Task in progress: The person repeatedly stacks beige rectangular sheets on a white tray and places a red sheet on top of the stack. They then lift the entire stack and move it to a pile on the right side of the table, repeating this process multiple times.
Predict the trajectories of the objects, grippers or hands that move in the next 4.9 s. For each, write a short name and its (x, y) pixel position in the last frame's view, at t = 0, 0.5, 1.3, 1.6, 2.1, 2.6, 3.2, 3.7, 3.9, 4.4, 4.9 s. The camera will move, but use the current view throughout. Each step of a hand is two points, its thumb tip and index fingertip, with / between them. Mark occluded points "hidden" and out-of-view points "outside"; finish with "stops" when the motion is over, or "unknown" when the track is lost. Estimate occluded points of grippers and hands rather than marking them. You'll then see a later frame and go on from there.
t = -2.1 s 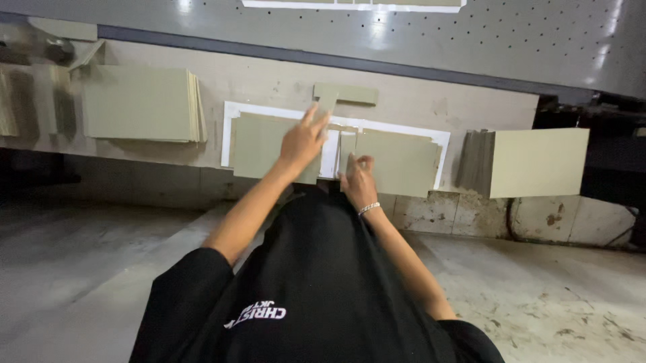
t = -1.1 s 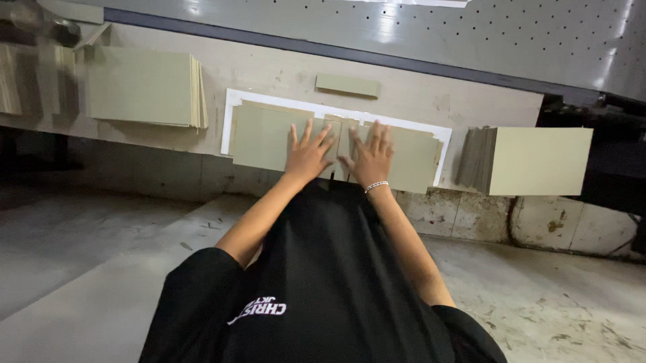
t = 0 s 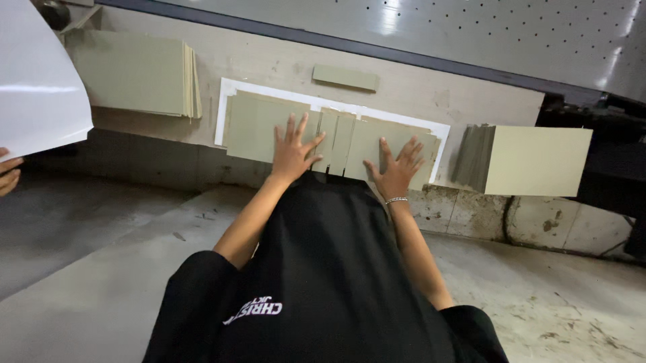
red sheet with white back: (36, 81) (36, 81) outside outside outside (378, 51) (330, 150) stops
left hand: (321, 154)/(324, 132) (322, 154)/(323, 135) (211, 176)/(198, 170) (138, 179)/(138, 175) (89, 86)/(83, 84) (243, 58)/(241, 39) (220, 115)/(228, 98) (219, 119)/(228, 101) (219, 119)/(229, 102) (219, 125)/(227, 106) (219, 125)/(228, 101)
right hand: (365, 162)/(383, 136) (328, 161)/(330, 139) (37, 184)/(2, 173) outside outside unknown

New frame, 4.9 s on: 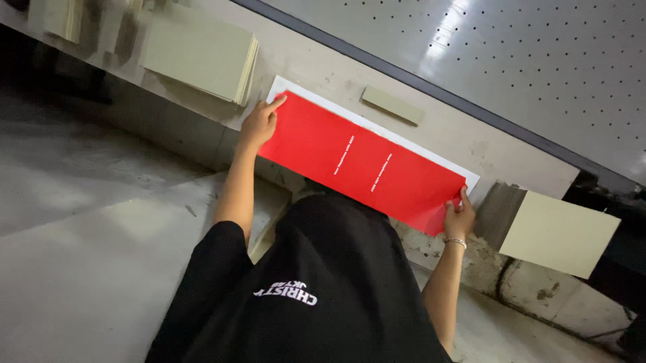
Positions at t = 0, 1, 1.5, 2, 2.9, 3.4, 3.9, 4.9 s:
left hand: (273, 117)/(287, 98) (279, 116)/(291, 98) (299, 116)/(291, 90) (302, 115)/(294, 89) (316, 120)/(312, 94) (337, 137)/(338, 116) (331, 139)/(331, 117) (341, 179)/(362, 183)
right hand: (450, 201)/(463, 187) (451, 200)/(464, 188) (377, 154)/(402, 146) (428, 162)/(449, 148) (307, 146)/(313, 124) (421, 179)/(451, 167) (405, 175)/(420, 160) (373, 198)/(366, 176)

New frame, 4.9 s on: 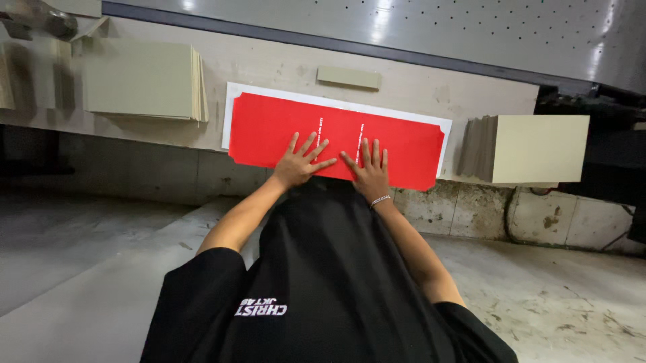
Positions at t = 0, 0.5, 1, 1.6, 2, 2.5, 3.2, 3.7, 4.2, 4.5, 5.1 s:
red sheet with white back: (339, 140) (344, 110) outside outside outside outside outside outside hidden hidden hidden
beige rectangular board: hidden hidden hidden (544, 151) (544, 151) (544, 151) (545, 153) (483, 148) (399, 159) stops
beige rectangular board: hidden hidden hidden hidden hidden hidden hidden hidden (151, 72) (151, 72) (142, 91)
left hand: (317, 163)/(338, 160) (236, 99)/(235, 92) outside (298, 144)/(291, 143) (296, 125)/(288, 137) (321, 134)/(311, 145) (320, 134)/(309, 146) (316, 127)/(307, 139) (294, 132)/(289, 141) (250, 110)/(248, 119) (154, 123)/(158, 95)
right hand: (355, 174)/(340, 153) (457, 135)/(465, 133) outside (395, 156)/(392, 151) (499, 161)/(525, 154) (498, 180)/(528, 155) (501, 186)/(536, 155) (481, 173)/(474, 155) (378, 170)/(373, 157) (377, 165)/(370, 152) (374, 179)/(366, 157)

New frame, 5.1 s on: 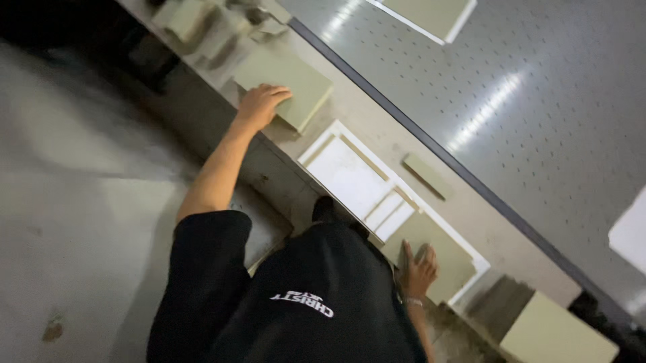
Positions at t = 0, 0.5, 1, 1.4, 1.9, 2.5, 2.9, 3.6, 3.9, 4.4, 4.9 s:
beige rectangular board: (283, 87) (293, 101) (345, 180) stops
narrow beige cardboard strip: hidden hidden hidden hidden (431, 171) (427, 169) (432, 213) (401, 220) (399, 221) stops
narrow beige cardboard strip: hidden hidden hidden hidden hidden hidden (429, 173) (387, 208) (388, 210) (382, 212) (382, 212)
left hand: (272, 111)/(291, 95) (312, 114)/(319, 111) (332, 204)/(351, 210) (335, 201)/(354, 204) (354, 203)/(368, 195) (406, 173)/(416, 158) (416, 166)/(426, 161) (377, 227)/(386, 214) (383, 226)/(391, 213) (379, 222)/(394, 208) (384, 222)/(400, 208)
right hand: (399, 262)/(406, 241) (394, 269)/(407, 241) (398, 268)/(411, 236) (400, 269)/(414, 238) (401, 254)/(425, 234) (423, 181)/(434, 167) (420, 222)/(437, 214) (382, 226)/(401, 217) (385, 228)/(400, 217) (393, 223)/(411, 209) (390, 223)/(412, 204)

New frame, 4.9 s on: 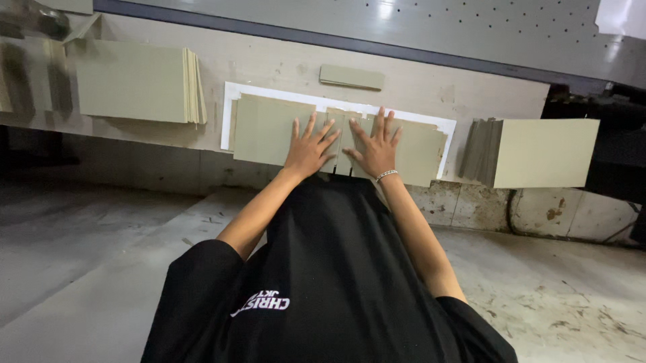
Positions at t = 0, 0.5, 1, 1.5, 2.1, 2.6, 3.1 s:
red sheet with white back: (622, 18) (622, 18) (622, 18) (622, 18) outside hidden (512, 109)
left hand: (337, 153)/(342, 131) (285, 138)/(267, 116) (279, 124)/(268, 109) (272, 160)/(266, 152) (275, 174)/(270, 165) (389, 65)/(389, 55) (334, 57)/(336, 42)
right hand: (343, 150)/(350, 119) (369, 153)/(383, 131) (442, 69)/(478, 40) (485, 23)/outside outside outside unknown

